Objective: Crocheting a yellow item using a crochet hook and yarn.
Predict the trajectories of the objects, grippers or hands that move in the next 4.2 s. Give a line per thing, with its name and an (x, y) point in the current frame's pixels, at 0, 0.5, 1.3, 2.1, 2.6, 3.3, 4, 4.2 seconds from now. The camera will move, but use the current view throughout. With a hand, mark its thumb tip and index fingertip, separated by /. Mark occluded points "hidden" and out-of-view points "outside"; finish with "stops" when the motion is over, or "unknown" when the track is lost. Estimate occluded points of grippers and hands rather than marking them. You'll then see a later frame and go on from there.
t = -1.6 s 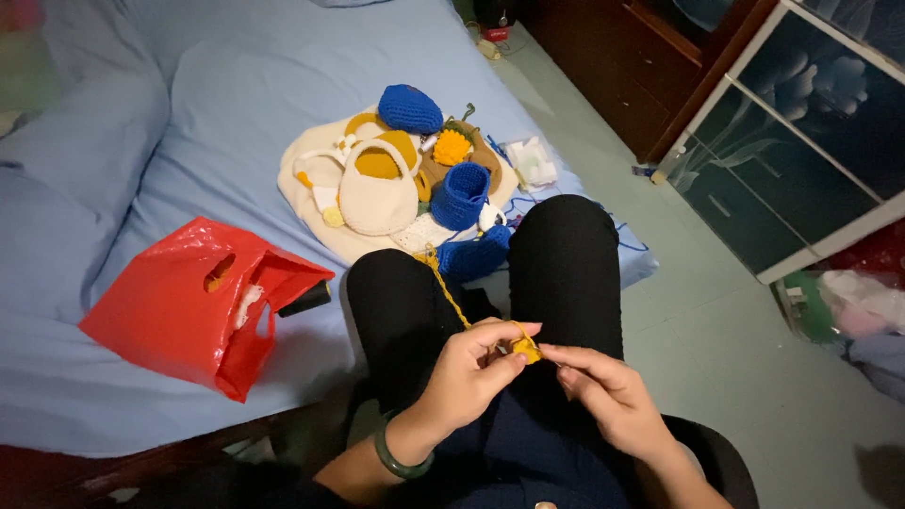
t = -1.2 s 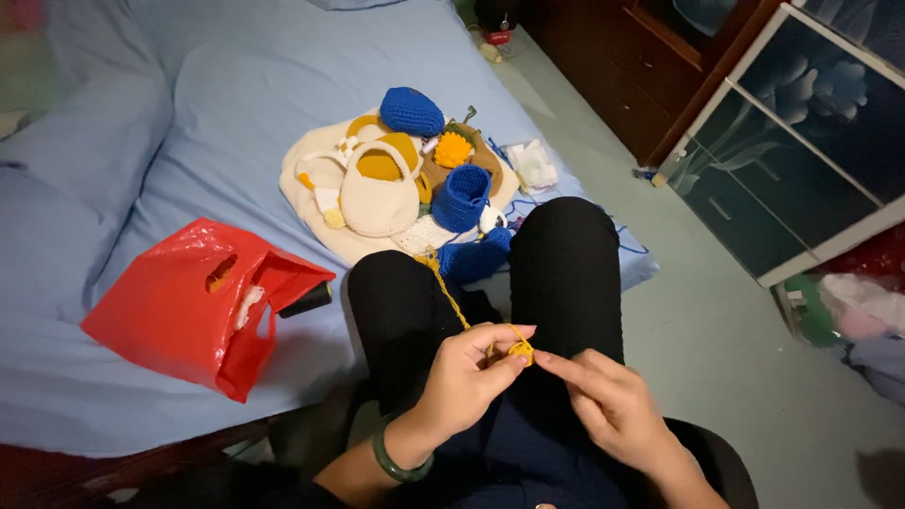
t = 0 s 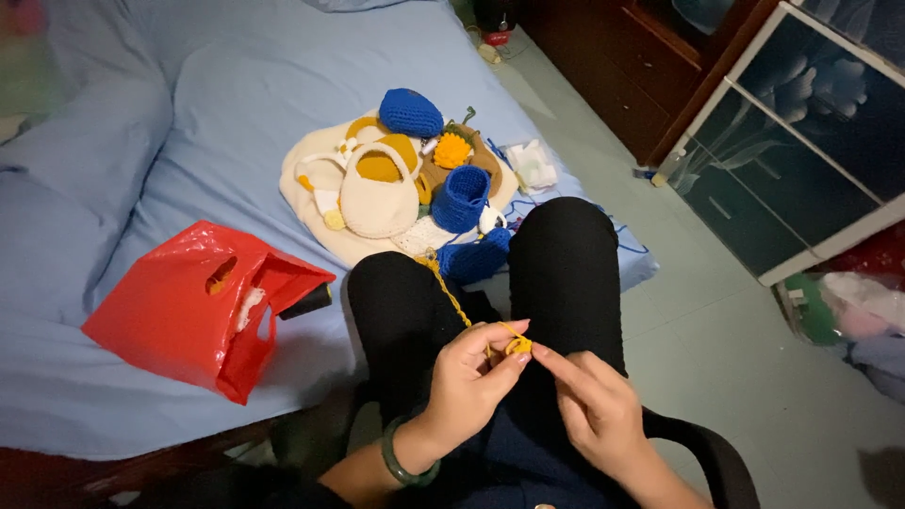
left hand: (525, 353)/(527, 324) (522, 352)/(525, 324) (511, 341)/(519, 319) (509, 343)/(517, 335) (510, 347)/(517, 327) (511, 353)/(518, 329) stops

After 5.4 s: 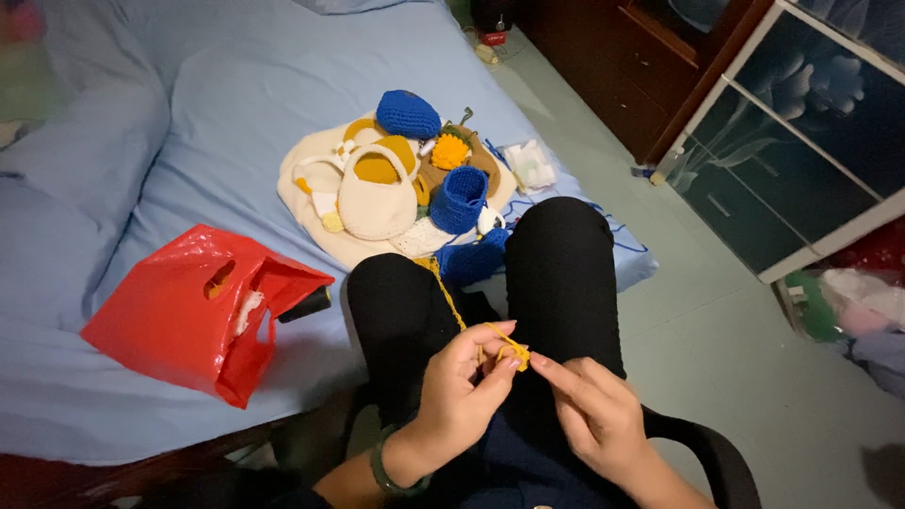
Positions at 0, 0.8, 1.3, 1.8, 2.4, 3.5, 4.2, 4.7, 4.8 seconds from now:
yellow-handled crochet hook: hidden (554, 358) (546, 352) (558, 359) (553, 357) (578, 347) (572, 203) (593, 141) (570, 170)
yellow crochet piece with yarn: (515, 356) (508, 336) (515, 332) (513, 335) (512, 337) (523, 346) (469, 283) (371, 239) (413, 251)
left hand: (512, 360)/(514, 327) (514, 347)/(514, 308) (523, 342)/(521, 301) (523, 343)/(520, 302) (520, 345)/(521, 305) (528, 357)/(539, 309) (462, 292)/(463, 280) (360, 248)/(359, 233) (403, 254)/(401, 238)
right hand: (560, 383)/(537, 359) (556, 368)/(539, 324) (554, 362)/(534, 347) (550, 367)/(544, 353) (554, 372)/(546, 351) (551, 354)/(540, 333) (550, 174)/(556, 188) (560, 150)/(572, 137) (540, 173)/(549, 152)

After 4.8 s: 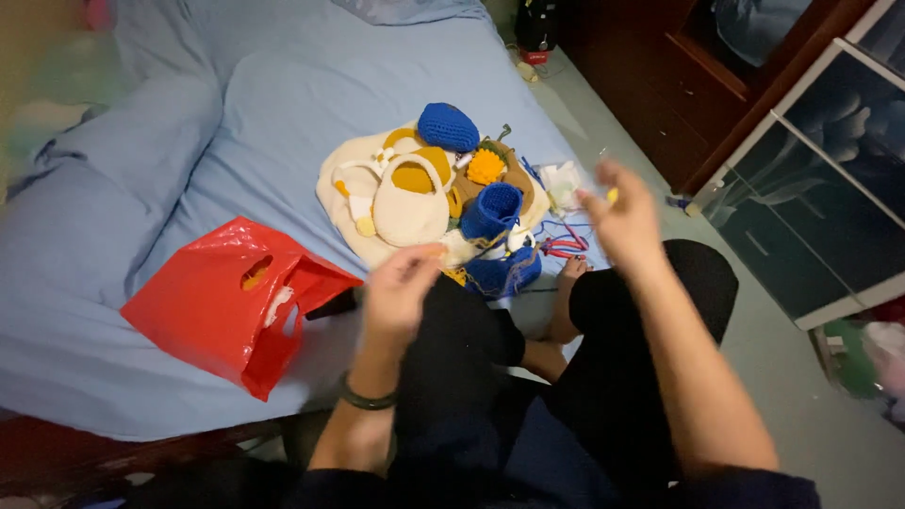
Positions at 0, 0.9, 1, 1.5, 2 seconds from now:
yellow-handled crochet hook: (612, 192) (719, 260) (744, 241) (526, 288) (544, 309)
yellow crochet piece with yarn: (448, 257) (490, 247) (483, 233) (481, 288) (478, 294)
left hand: (438, 259)/(437, 244) (348, 246)/(342, 240) (290, 249)/(283, 247) (477, 274)/(477, 275) (461, 275)/(471, 281)
right hand: (582, 192)/(592, 172) (675, 250)/(673, 254) (706, 223)/(709, 227) (486, 303)/(488, 239) (504, 310)/(513, 320)

